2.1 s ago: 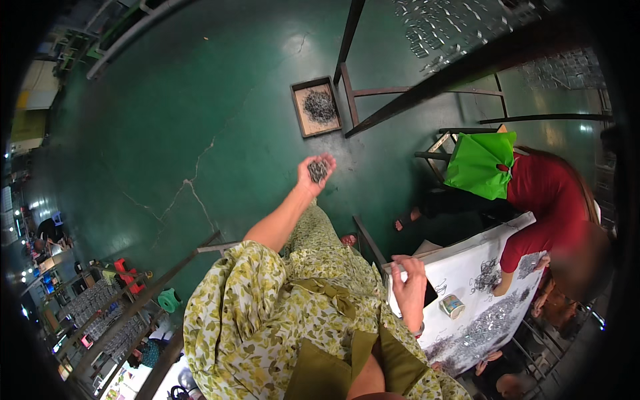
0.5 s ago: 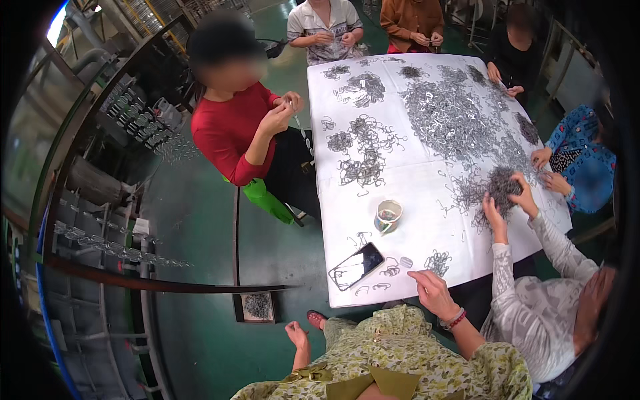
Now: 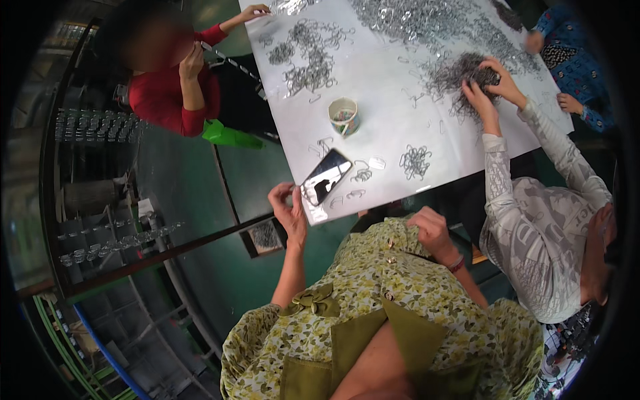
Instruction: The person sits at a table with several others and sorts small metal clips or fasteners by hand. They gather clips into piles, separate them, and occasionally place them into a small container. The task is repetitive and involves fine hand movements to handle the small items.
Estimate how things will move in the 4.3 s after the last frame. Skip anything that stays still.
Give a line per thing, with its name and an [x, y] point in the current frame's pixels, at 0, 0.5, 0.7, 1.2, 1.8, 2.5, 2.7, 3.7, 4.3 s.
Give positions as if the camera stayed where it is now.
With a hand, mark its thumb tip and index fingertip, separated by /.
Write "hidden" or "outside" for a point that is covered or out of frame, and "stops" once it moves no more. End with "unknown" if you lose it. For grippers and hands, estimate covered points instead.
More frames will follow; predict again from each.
paper cup: [344, 117] [349, 114] [346, 115] [299, 119] stops
flat oval metal buckle: [377, 163] [377, 163] [377, 163] [377, 163] [374, 161] [385, 147] [379, 147] [388, 190] [383, 177]
left hand: [297, 187]/[288, 186] [348, 113]/[336, 112] [343, 114]/[339, 116] [297, 122]/[295, 123] [367, 162]/[369, 153] [380, 146]/[377, 141] [375, 145]/[374, 139] [383, 192]/[384, 185] [380, 178]/[376, 181]
right hand: [423, 223]/[414, 223] [428, 228]/[420, 223] [427, 237]/[419, 231] [436, 224]/[427, 217] [441, 233]/[434, 226] [447, 223]/[438, 218] [446, 214]/[438, 209] [445, 222]/[436, 216] [450, 223]/[442, 218]

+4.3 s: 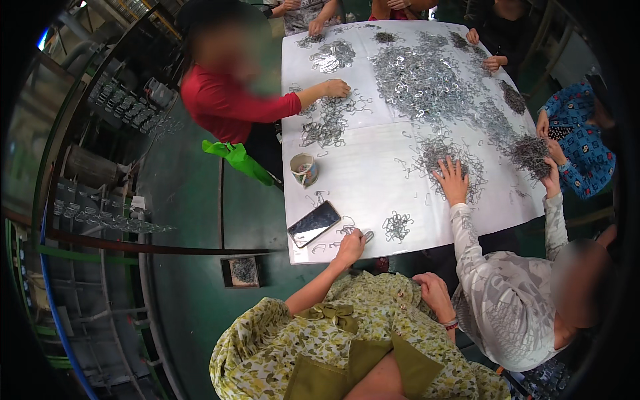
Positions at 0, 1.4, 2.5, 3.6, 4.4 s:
clump of dark wire hooks: hidden hidden [437, 172] [449, 155] [467, 151]
left hand: [365, 237]/[361, 239] [391, 198]/[385, 172] [437, 176]/[435, 167] [452, 159]/[448, 148] [472, 154]/[473, 148]
right hand: [424, 284]/[416, 279] [416, 271]/[415, 261] [430, 302]/[430, 293] [427, 298]/[429, 285] [428, 294]/[428, 285]

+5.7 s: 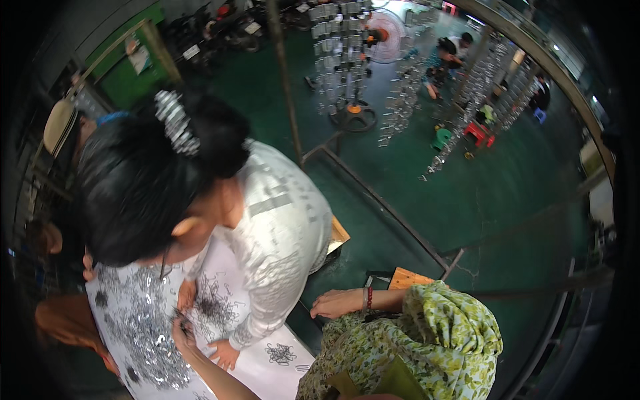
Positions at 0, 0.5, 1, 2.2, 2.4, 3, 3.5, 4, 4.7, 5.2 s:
clump of dark wire hooks: [185, 326] [175, 331] [169, 331] outside outside [257, 398] stops
bunch of shiny flat metal hooks: hidden hidden hidden hidden hidden hidden hidden [170, 363] [159, 379] [202, 372]
left hand: [178, 316]/[175, 314] [166, 320]/[166, 322] [163, 323]/[161, 322] outside outside/[247, 399] [246, 383]/[232, 386] [199, 382]/[204, 376] [168, 359]/[171, 362] [158, 367]/[155, 361] [213, 366]/[207, 365]
right hand: [323, 314]/[315, 315] [319, 315]/[312, 317] [318, 320]/[312, 320] [296, 342]/[292, 347] [296, 347]/[293, 352] [248, 354]/[239, 359] [182, 324]/[185, 328] [162, 348]/[167, 347] [151, 356]/[153, 356] [219, 355]/[215, 355]

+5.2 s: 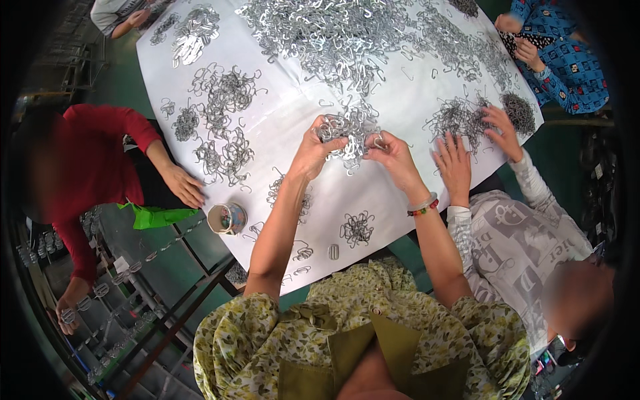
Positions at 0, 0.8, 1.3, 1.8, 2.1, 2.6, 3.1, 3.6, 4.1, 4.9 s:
bunch of shiny flat metal hooks: [351, 133] [377, 145] [389, 166] [391, 189] stops
small bunch of grey wire clips: [357, 229] [357, 229] [357, 229] [357, 229] [357, 229] [357, 229] [357, 229] [357, 229] [368, 223] [371, 221]
left hand: [348, 139]/[342, 123] [354, 128]/[354, 114] [376, 140]/[372, 117] [339, 164]/[340, 154] [342, 173]/[348, 164] [335, 181]/[345, 175] [344, 208]/[347, 203] [352, 183]/[352, 170] [363, 235]/[365, 195] [356, 209]/[369, 202]
right hand: [368, 152]/[366, 143] [387, 136]/[379, 125] [391, 136]/[383, 129] [388, 166]/[385, 158] [370, 214]/[365, 203] [363, 214]/[360, 210] [368, 212]/[367, 208] [378, 210]/[374, 205] [393, 235]/[389, 224] [391, 243]/[386, 235]

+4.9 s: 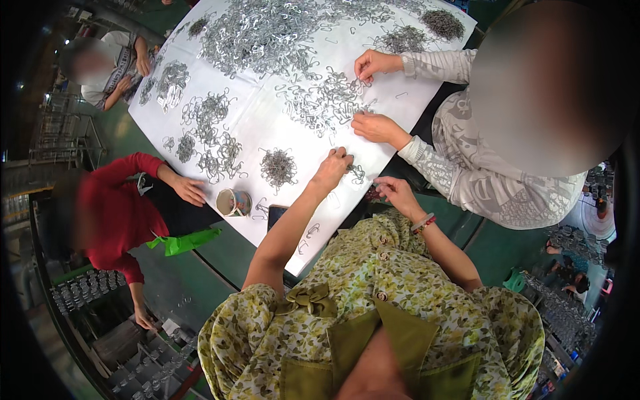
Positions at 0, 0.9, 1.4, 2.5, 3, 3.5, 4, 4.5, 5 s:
small bunch of grey wire clips: [353, 170] [368, 177] [376, 164] [378, 178] [373, 171] [376, 173] [378, 178] [391, 187] [369, 187]
left hand: [342, 171]/[350, 160] [369, 177]/[375, 171] [334, 169]/[325, 147] [341, 161]/[338, 157] [351, 172]/[353, 161] [329, 172]/[327, 166] [343, 169]/[340, 167] [360, 179]/[357, 168] [372, 184]/[366, 171]
right hand: [382, 186]/[375, 182] [376, 157]/[359, 157] [380, 151]/[371, 151] [380, 165]/[368, 168] [373, 158]/[367, 159] [372, 163]/[366, 164] [377, 166]/[372, 170] [395, 170]/[392, 174] [367, 157]/[362, 163]

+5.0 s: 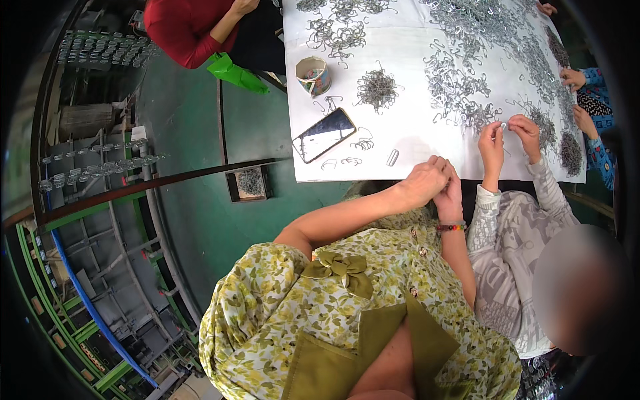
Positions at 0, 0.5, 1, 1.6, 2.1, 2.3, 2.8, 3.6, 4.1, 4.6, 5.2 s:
small bunch of grey wire clips: [433, 186] [422, 169] [437, 177] [427, 169] [441, 162] [436, 168] [444, 174] [451, 177] [431, 169] hidden hidden
few loose wire hooks: [363, 142] [366, 143] [370, 144] [423, 148] hidden hidden hidden hidden hidden hidden hidden
left hand: [435, 183]/[442, 171] [382, 148]/[390, 133] [360, 138]/[367, 136] [414, 147]/[416, 140] [387, 143]/[383, 136] [371, 147]/[365, 140] [424, 159]/[421, 150] [385, 109]/[363, 93] [363, 164]/[365, 153] [286, 228]/[287, 225] [324, 250]/[325, 247]
right hand: [447, 162]/[440, 160] [430, 156]/[421, 154] [445, 165]/[437, 162] [436, 156]/[427, 154] [449, 150]/[442, 148] [446, 155]/[441, 153] [453, 160]/[448, 157] [462, 163]/[456, 163] [438, 144]/[435, 158] [310, 107]/[328, 118] [271, 159]/[285, 163]

